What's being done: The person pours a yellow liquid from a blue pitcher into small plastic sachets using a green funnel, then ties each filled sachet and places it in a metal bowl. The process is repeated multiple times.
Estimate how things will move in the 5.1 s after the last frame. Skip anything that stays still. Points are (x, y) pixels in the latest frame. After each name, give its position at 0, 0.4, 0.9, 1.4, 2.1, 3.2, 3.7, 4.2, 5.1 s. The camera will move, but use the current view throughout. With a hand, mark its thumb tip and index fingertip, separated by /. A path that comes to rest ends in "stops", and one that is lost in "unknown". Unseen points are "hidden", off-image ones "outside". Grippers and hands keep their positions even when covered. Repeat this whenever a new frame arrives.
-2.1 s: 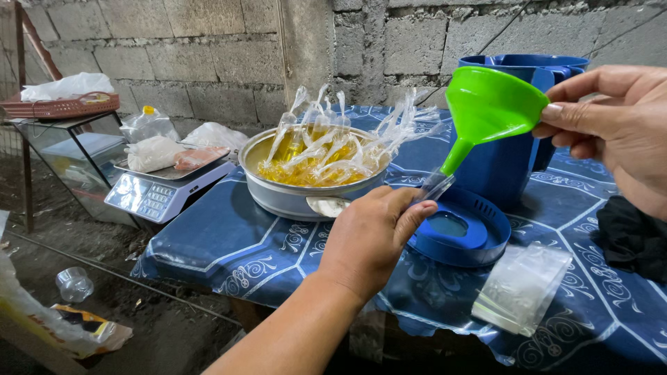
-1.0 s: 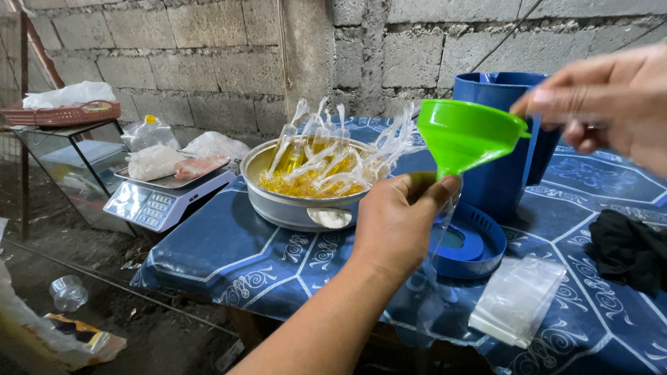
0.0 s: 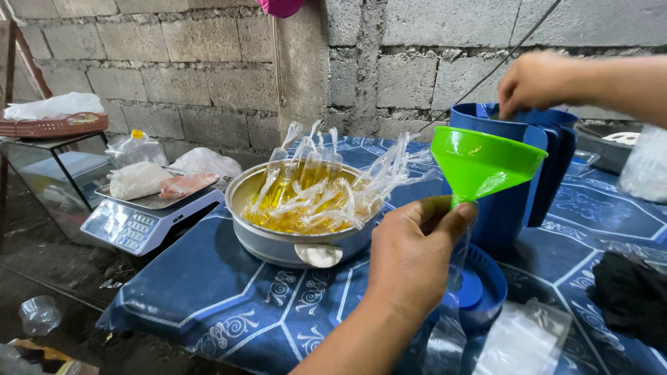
green plastic funnel: (484, 164) (478, 166) (471, 161) (468, 151) (459, 131) (450, 123) (452, 126) (455, 129) (446, 120)
narrow clear plastic sachet: (450, 302) (448, 302) (444, 303) (444, 297) (442, 297) (427, 299) (426, 297) (427, 299) (428, 305)
small clear plastic measuring cup: (496, 112) (496, 112) (495, 110) (495, 109) (472, 78) (453, 67) hidden hidden (451, 43)
left hand: (470, 208)/(464, 208) (466, 209)/(463, 212) (460, 206)/(456, 208) (460, 198)/(456, 199) (453, 172)/(457, 181) (442, 170)/(445, 168) (444, 174)/(446, 176) (447, 176)/(449, 177) (438, 167)/(444, 167)
right hand: (506, 116)/(507, 114) (495, 132)/(496, 129) (500, 118)/(509, 132) (515, 90)/(521, 99) (502, 50)/(509, 65) (500, 66)/(501, 60) (513, 101)/(520, 103) (505, 96)/(518, 97) (501, 19)/(501, 25)

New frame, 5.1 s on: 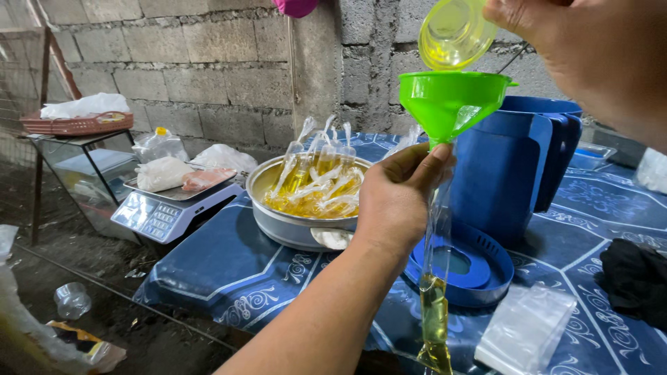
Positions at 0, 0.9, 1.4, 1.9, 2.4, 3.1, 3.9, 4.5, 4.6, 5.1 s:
green plastic funnel: (451, 104) (467, 130) (477, 127) (469, 241) (511, 304) stops
narrow clear plastic sachet: (436, 276) (407, 311) (395, 333) (391, 300) (398, 307) (405, 301) (427, 304) (408, 294) (413, 299) (417, 294)
small clear plastic measuring cup: (456, 33) hidden hidden hidden hidden hidden (508, 296) stops
left hand: (445, 149)/(451, 150) (448, 177)/(455, 178) (426, 220)/(437, 223) (416, 195)/(414, 196) (423, 182)/(429, 183) (427, 162)/(434, 167) (459, 175)/(454, 177) (443, 164)/(445, 165) (441, 179)/(447, 179) (419, 159)/(427, 160)
right hand: (501, 11)/(502, 16) (456, 100)/(426, 21) (469, 88)/(452, 55) (446, 245)/(471, 188) (433, 197)/(403, 192) (401, 278)/(401, 291) (446, 200)/(427, 216) (412, 292)/(402, 302) (413, 302)/(406, 313) (406, 256)/(393, 291)

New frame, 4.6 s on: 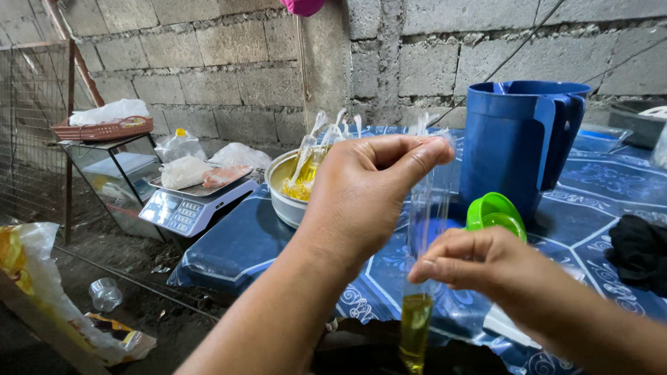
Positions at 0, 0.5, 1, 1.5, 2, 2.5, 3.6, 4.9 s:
narrow clear plastic sachet: (422, 260) (426, 253) (427, 268) (409, 266) (422, 269) (436, 264) (477, 267) (425, 223)
left hand: (443, 146)/(449, 148) (423, 129)/(430, 132) (451, 152)/(453, 151) (433, 131)/(433, 130) (477, 169)/(441, 178) (449, 182)/(481, 187) (500, 137)/(526, 168) (384, 100)/(402, 107)
right hand: (424, 267)/(417, 279) (415, 221)/(404, 255) (449, 183)/(428, 205) (415, 249)/(407, 266) (451, 195)/(432, 189) (482, 129)/(457, 145) (526, 59)/(530, 84) (471, 120)/(453, 140)

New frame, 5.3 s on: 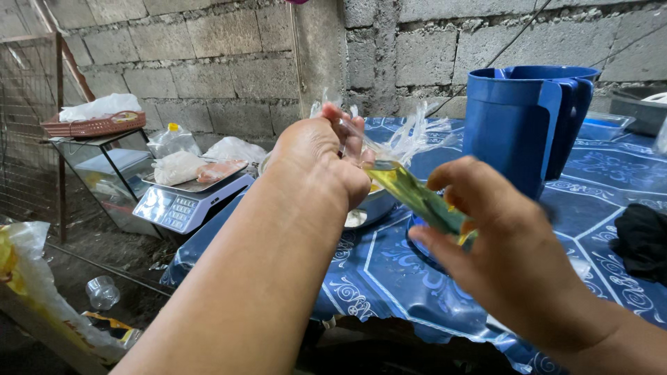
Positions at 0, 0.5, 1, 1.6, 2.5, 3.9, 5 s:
narrow clear plastic sachet: (412, 193) (396, 186) (399, 200) (402, 206) (439, 268) (413, 263) (401, 252)
left hand: (325, 131)/(331, 107) (328, 105)/(334, 89) (314, 113)/(327, 100) (319, 128)/(330, 110) (445, 117)/(465, 135) (445, 162)/(454, 177) (461, 201)/(453, 188)
right hand: (411, 231)/(433, 185) (409, 225)/(421, 204) (413, 205)/(414, 226) (401, 258)/(430, 220) (494, 140)/(487, 56) (509, 170)/(494, 196) (517, 136)/(515, 156)

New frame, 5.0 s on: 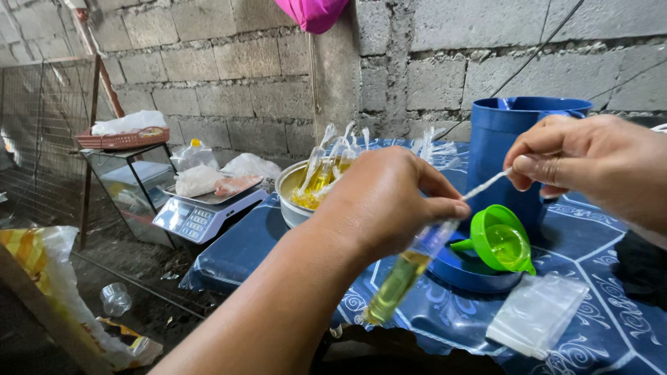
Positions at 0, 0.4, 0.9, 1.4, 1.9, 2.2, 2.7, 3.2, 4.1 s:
narrow clear plastic sachet: (409, 266) (524, 115) (481, 203) (436, 222) (481, 232) (471, 150) (467, 236) (471, 229) (481, 247)
left hand: (464, 218)/(458, 206) outside (507, 50)/(513, 40) (455, 131)/(458, 138) (466, 145)/(482, 159) (468, 151)/(455, 161) (481, 165)/(478, 178) (483, 169)/(473, 166) (494, 163)/(490, 176)
right hand: (520, 161)/(519, 179) (562, 71)/(506, 89) (542, 65)/(515, 56) (487, 131)/(488, 129) (484, 137)/(503, 119) (483, 158)/(488, 154) (492, 158)/(477, 171) (496, 161)/(487, 169) (510, 174)/(516, 177)

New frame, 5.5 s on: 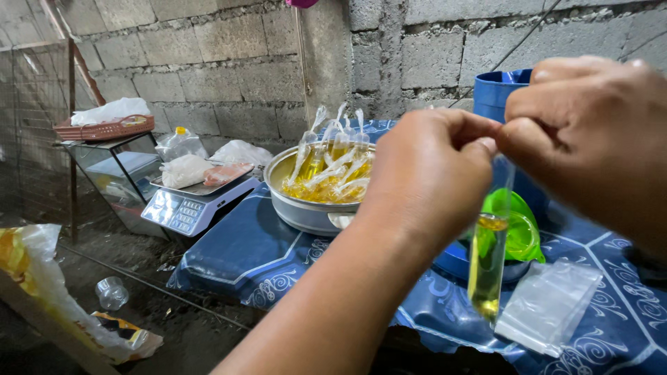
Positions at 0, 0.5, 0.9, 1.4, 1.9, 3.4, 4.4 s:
narrow clear plastic sachet: (490, 240) (459, 257) (493, 214) (487, 247) (478, 186) (311, 173) hidden
left hand: (489, 144)/(492, 140) (510, 121)/(530, 137) (516, 103)/(541, 119) (515, 116)/(541, 150) (517, 85)/(543, 96) (301, 166)/(301, 157) (464, 188)/(471, 168)
right hand: (501, 119)/(525, 143) (527, 74)/(534, 113) (526, 68)/(528, 88) (531, 74)/(565, 71) (536, 43)/(578, 55) (487, 127)/(464, 160) (622, 247)/(640, 211)

